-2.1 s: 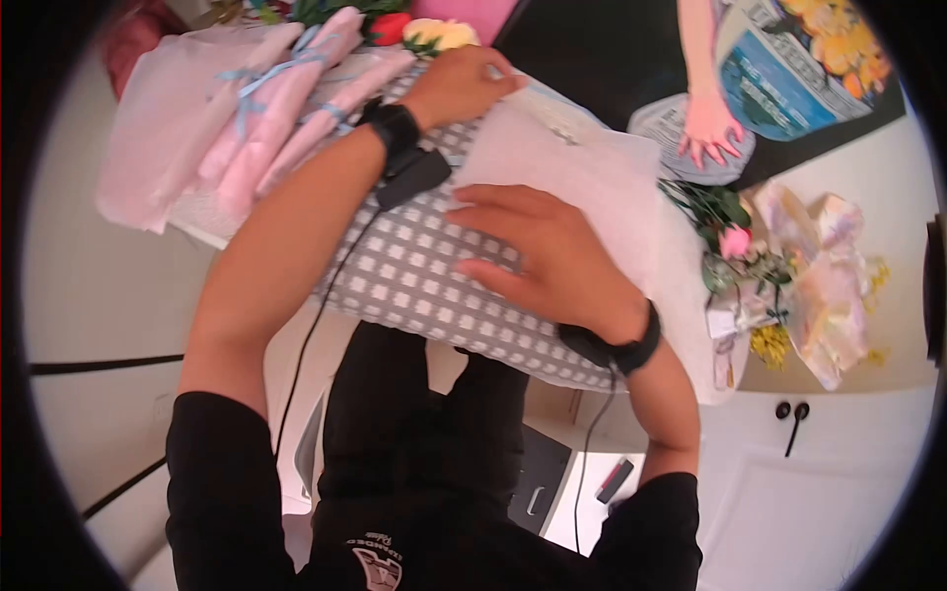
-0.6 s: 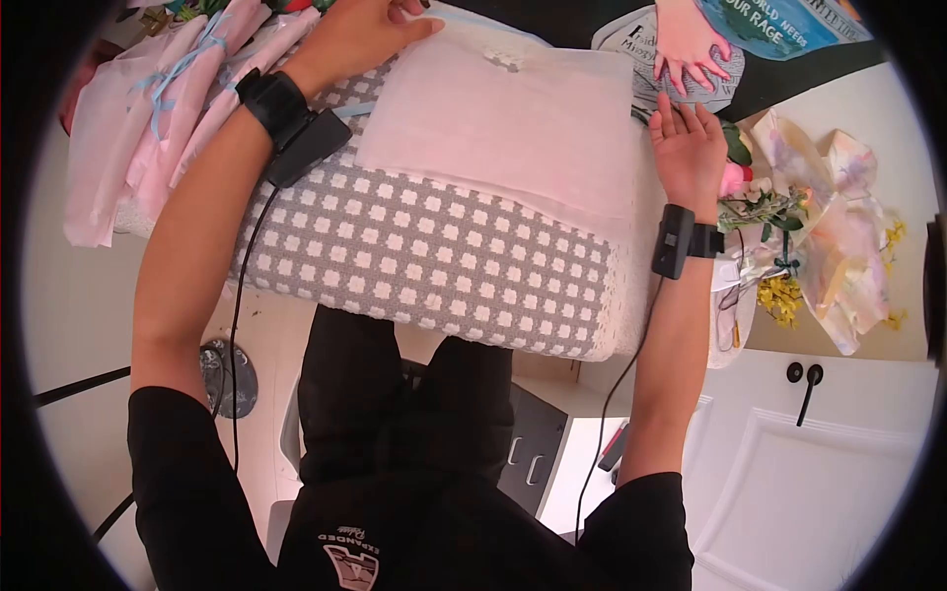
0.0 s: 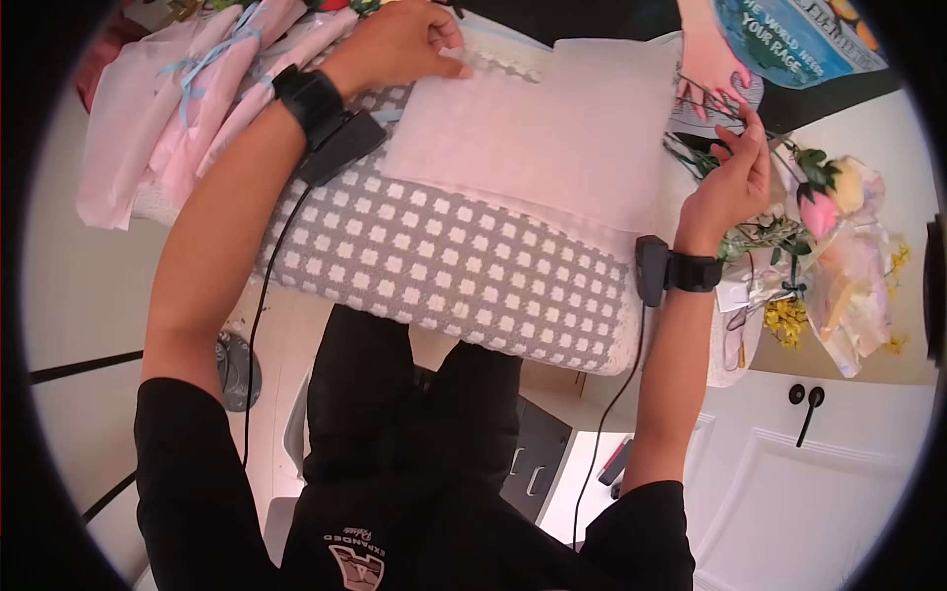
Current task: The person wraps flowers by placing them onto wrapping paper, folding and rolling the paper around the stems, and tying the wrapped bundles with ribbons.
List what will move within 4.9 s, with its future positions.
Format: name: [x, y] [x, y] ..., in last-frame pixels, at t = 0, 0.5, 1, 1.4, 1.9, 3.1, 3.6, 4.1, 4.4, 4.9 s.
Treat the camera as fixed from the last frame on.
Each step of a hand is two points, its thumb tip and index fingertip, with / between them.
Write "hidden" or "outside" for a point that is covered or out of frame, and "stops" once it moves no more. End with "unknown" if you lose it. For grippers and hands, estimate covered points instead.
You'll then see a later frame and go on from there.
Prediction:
pink wrapping paper: [533, 140] [526, 158] [505, 161] [505, 169] [508, 179] [517, 174] [515, 175] [546, 203] [538, 206] [531, 179]
pink and yellow rose pair: [811, 174] [846, 165] [573, 39] [529, 61] [519, 63] [535, 64] [534, 56] [534, 47] [538, 61] [538, 55]
left hand: [467, 72]/[451, 55] [473, 68]/[459, 55] [499, 87]/[501, 88] [506, 102]/[495, 108] [518, 104]/[488, 113] [506, 80]/[489, 101] [509, 83]/[488, 80] [532, 60]/[511, 79] [522, 92]/[528, 89] [518, 102]/[479, 116]
right hand: [752, 127]/[745, 108] [788, 156]/[789, 144] [575, 127]/[562, 106] [536, 139]/[539, 97] [530, 140]/[531, 101] [548, 123]/[544, 104] [530, 144]/[556, 90] [521, 158]/[524, 115] [542, 136]/[517, 154] [533, 151]/[524, 127]

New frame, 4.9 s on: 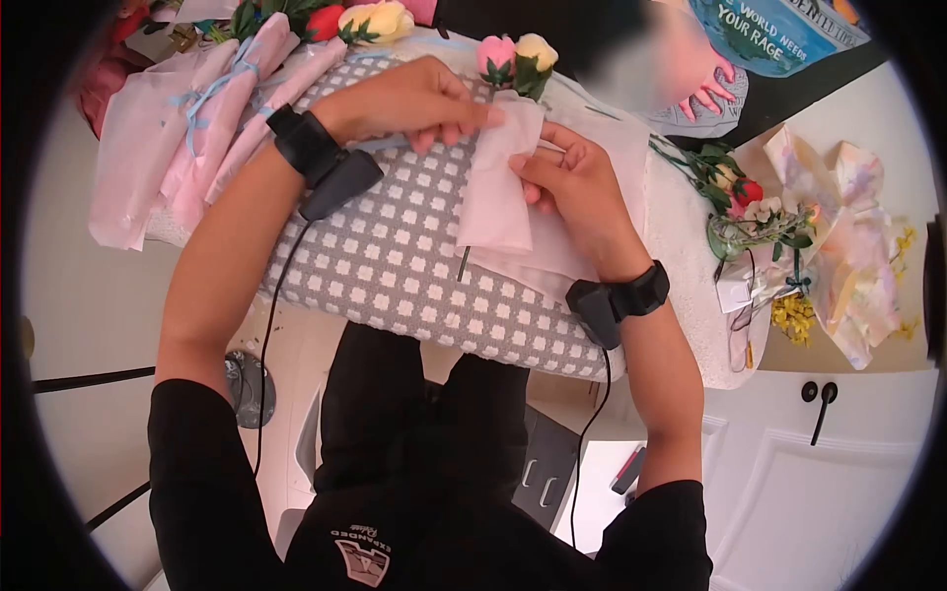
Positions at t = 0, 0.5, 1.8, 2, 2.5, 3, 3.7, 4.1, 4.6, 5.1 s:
pink wrapping paper: [511, 192] [508, 199] [560, 118] [581, 131] [582, 215] [607, 185] [616, 165] [593, 123] [584, 88] [556, 95]
pink and yellow rose pair: [515, 71] [531, 64] outside outside [618, 60] [659, 100] [705, 155] [692, 161] [690, 161] [682, 155]
left hand: [496, 119]/[462, 135] [506, 144]/[475, 156] [482, 62]/[493, 72] [486, 64]/[505, 72] [522, 146]/[541, 160] [514, 132]/[530, 123] [522, 127]/[546, 108] [512, 88]/[524, 116] [505, 79]/[522, 104] [495, 80]/[519, 86]
right hand: [514, 165]/[505, 142] [530, 137]/[521, 139] [655, 109]/[640, 103] [690, 122]/[657, 96] [575, 125]/[552, 114] [593, 126]/[571, 114] [624, 137]/[602, 122] [634, 135]/[612, 118] [625, 118]/[621, 142] [612, 125]/[612, 145]

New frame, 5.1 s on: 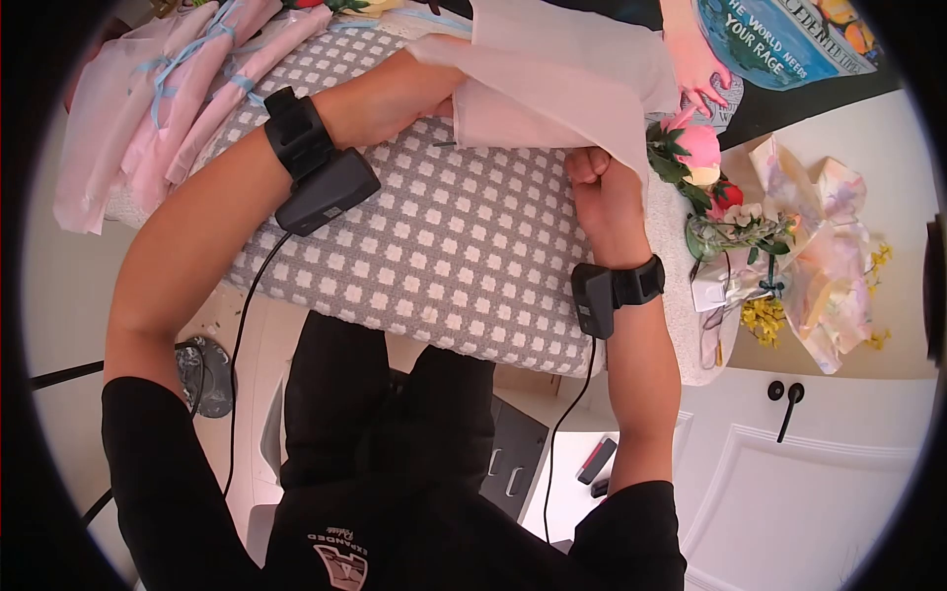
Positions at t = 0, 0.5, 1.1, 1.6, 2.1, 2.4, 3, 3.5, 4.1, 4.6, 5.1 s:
pink wrapping paper: [555, 81] [538, 81] [568, 79] [574, 99] [583, 56] [582, 80] [593, 82] [586, 133] [599, 52] [556, 72] [577, 65]
pink and yellow rose pair: [681, 157] [680, 158] [703, 165] [706, 157] [746, 19] outside outside [654, 37] [712, 151] [693, 177] [701, 197]
left hand: [495, 59]/[516, 68] [483, 31]/[488, 46] [531, 146]/[539, 118] [514, 144]/[529, 114] [507, 39]/[526, 48] [489, 11]/[513, 23] [499, 24]/[517, 40] [511, 79]/[514, 90] [527, 101]/[546, 89] [514, 119]/[532, 121] [533, 91]/[524, 103]
right hand: [608, 118]/[607, 139] [611, 100]/[610, 133] [626, 104]/[615, 133] [627, 97]/[604, 123] [637, 97]/[647, 92] [647, 96]/[631, 83] [669, 101]/[662, 91] [680, 140]/[643, 92] [602, 98]/[580, 126] [630, 105]/[626, 132] [653, 109]/[637, 132]

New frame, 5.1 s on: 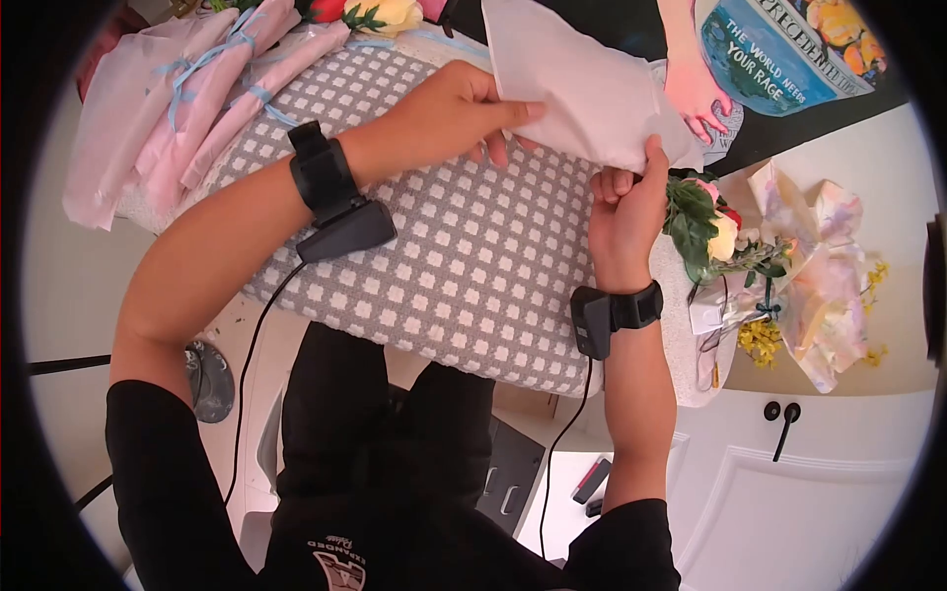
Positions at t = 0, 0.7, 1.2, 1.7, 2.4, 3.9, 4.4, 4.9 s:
pink wrapping paper: [584, 96] [586, 117] [574, 155] [570, 147] [552, 141] [595, 104] [574, 97] [582, 89]
pink and yellow rose pair: [698, 225] [712, 235] [707, 201] [722, 55] [659, 64] [710, 194] [708, 182] [720, 201]
left hand: [542, 121]/[533, 131] [533, 85]/[518, 71] [534, 181]/[549, 146] [544, 110]/[554, 119] [506, 96]/[505, 107] [539, 88]/[567, 110] [537, 89]/[532, 102] [524, 54]/[518, 19]
right hand: [655, 138]/[639, 161] [678, 144]/[650, 158] [650, 134]/[613, 161] [647, 133]/[673, 121] [642, 156]/[655, 150] [666, 145]/[648, 160] [656, 135]/[619, 143] [661, 144]/[621, 153]

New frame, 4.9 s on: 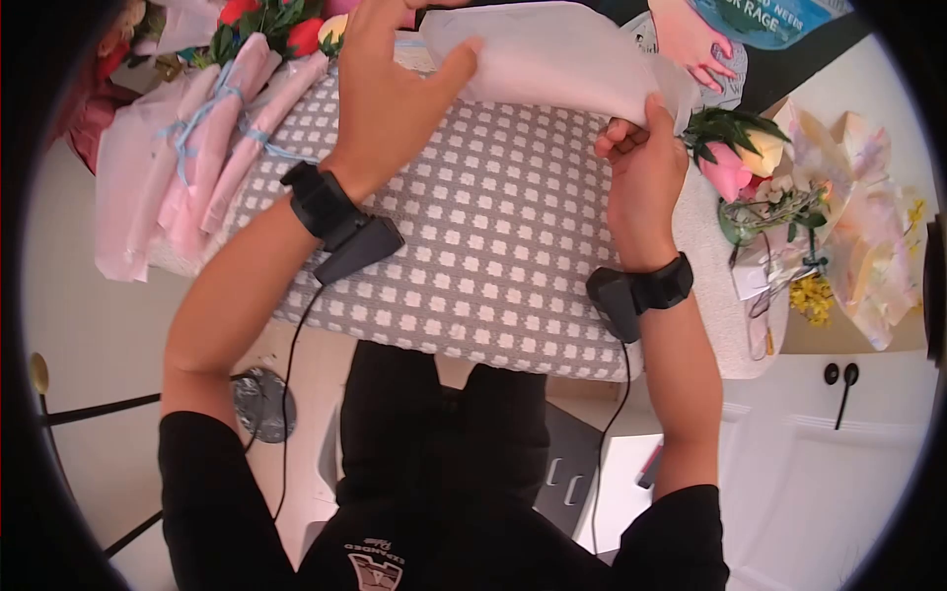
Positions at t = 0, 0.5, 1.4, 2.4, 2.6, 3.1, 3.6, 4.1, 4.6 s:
pink wrapping paper: [555, 59] [582, 113] [561, 112] [548, 109] [518, 112] [545, 114] [571, 138] [570, 149] [553, 142]
pink and yellow rose pair: [731, 148] [727, 126] [648, 28] [643, 38] [641, 49] [682, 81] [691, 88] [694, 98] [673, 109]
left hand: [481, 39]/[465, 7] [531, 150]/[532, 125] [520, 92]/[520, 102] [511, 89]/[518, 110] [497, 121]/[510, 129] [528, 146]/[536, 148] [526, 114]/[543, 173] [543, 158]/[543, 155] [534, 157]/[533, 143]
right hand: [658, 99]/[619, 117] [645, 95]/[598, 131] [641, 96]/[627, 82] [606, 114]/[593, 111] [634, 104]/[612, 89] [623, 97]/[598, 113] [631, 99]/[600, 82] [632, 95]/[589, 88] [610, 101]/[564, 104]

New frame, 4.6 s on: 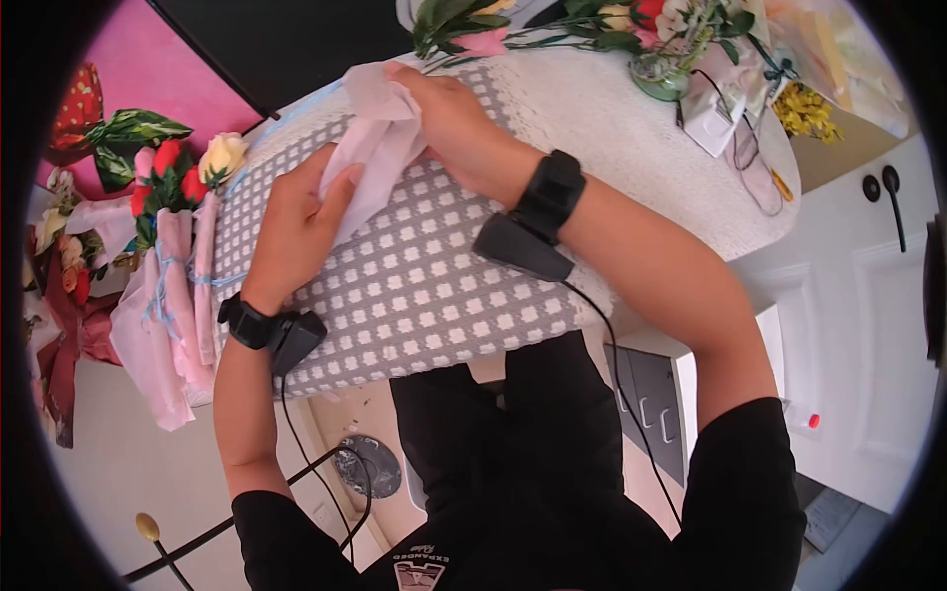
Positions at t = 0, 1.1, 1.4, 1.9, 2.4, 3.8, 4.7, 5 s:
pink wrapping paper: [373, 145] [372, 148] [357, 152] [356, 147] [349, 163] [337, 146] stops
pink and yellow rose pair: [462, 24] [450, 28] [417, 36] [414, 53] [395, 24] [412, 15] [381, 20] [391, 16]
left hand: [357, 172]/[361, 157] [362, 182]/[370, 176] [346, 186]/[345, 170] [331, 183]/[330, 171] [345, 203]/[367, 224] [332, 164]/[344, 163] [316, 154]/[340, 179] [319, 150]/[348, 170]
right hand: [390, 72]/[370, 102] [369, 67]/[367, 105] [353, 89]/[357, 133] [346, 100]/[366, 146] [337, 127]/[363, 144] [339, 118]/[346, 125] [346, 113]/[359, 135] [340, 120]/[366, 138]

